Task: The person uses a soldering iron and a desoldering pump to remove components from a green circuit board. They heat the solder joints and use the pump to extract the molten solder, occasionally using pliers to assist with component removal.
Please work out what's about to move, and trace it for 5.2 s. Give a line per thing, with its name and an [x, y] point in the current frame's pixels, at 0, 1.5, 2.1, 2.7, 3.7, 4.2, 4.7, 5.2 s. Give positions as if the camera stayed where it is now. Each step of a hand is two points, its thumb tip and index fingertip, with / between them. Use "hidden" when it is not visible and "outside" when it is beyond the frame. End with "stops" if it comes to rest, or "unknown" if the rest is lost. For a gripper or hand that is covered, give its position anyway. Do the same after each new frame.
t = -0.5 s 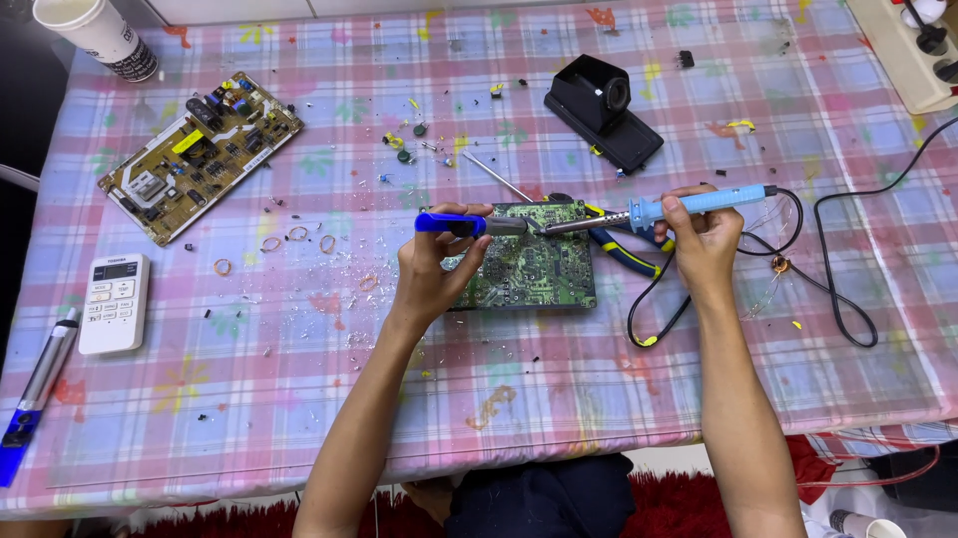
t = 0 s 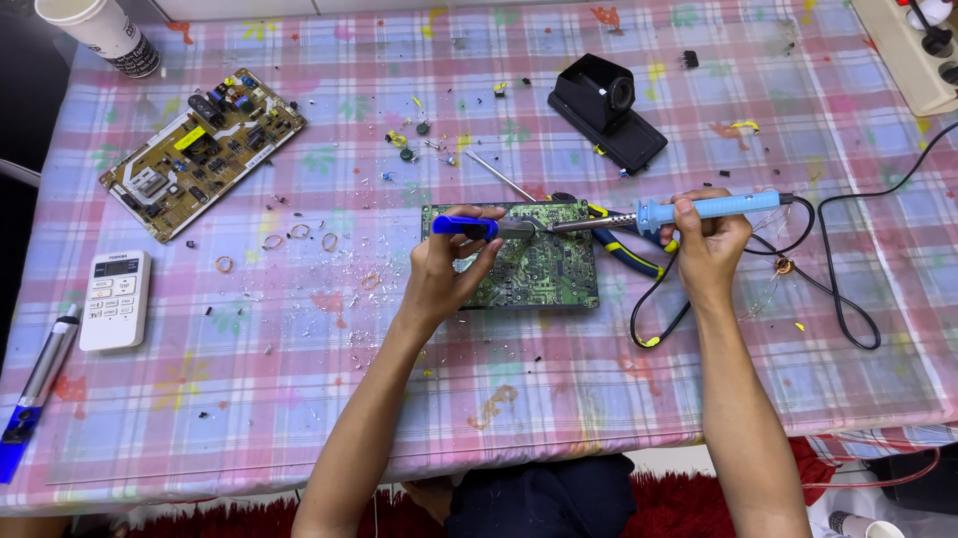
light blue soldering iron: [674, 214] [627, 195] [602, 177] [593, 179] [694, 191] [673, 205] [669, 206] [652, 203]
blue and grey desoldering pump: [484, 229] [478, 223] [478, 223] [477, 223] [544, 198] [415, 201] stops
left hand: [496, 241]/[477, 216] [488, 235]/[469, 213] [490, 235]/[471, 213] [490, 234]/[471, 212] [545, 229]/[542, 197] [434, 206]/[405, 190] stops
right hand: [683, 197]/[679, 201] [601, 193]/[611, 191] [575, 196]/[581, 182] [563, 194]/[573, 182] [705, 177]/[709, 186] [669, 187]/[674, 194] [665, 188]/[671, 196] [629, 199]/[641, 191]

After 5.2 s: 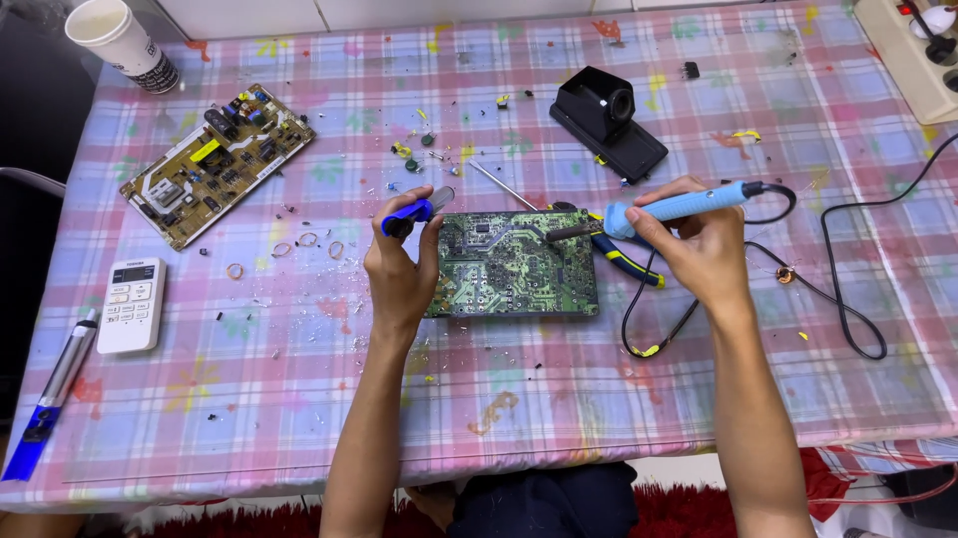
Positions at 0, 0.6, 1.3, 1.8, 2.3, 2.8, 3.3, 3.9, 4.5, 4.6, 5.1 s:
light blue soldering iron: [650, 214] [600, 191] [594, 186] [596, 189] [593, 187] [617, 185] [620, 188] [637, 204] [665, 212] stops
blue and grey desoldering pump: [419, 211] [418, 211] [416, 210] [417, 211] [416, 210] [421, 215] [391, 216] [398, 253] [487, 249] [481, 251] [491, 243]
left hand: [436, 217]/[411, 199] [434, 216]/[409, 199] [433, 217]/[407, 198] [434, 218]/[409, 196] [435, 218]/[409, 197] [442, 220]/[414, 200] [408, 214]/[394, 196] [393, 247]/[378, 235] [513, 260]/[499, 235] stops
right hand: [627, 210]/[639, 202] [572, 212]/[578, 197] [567, 208]/[575, 191] [570, 210]/[578, 193] [569, 207]/[576, 192] [593, 205]/[597, 187] [596, 200]/[602, 187] [616, 205]/[621, 195] [657, 198]/[659, 199] stops

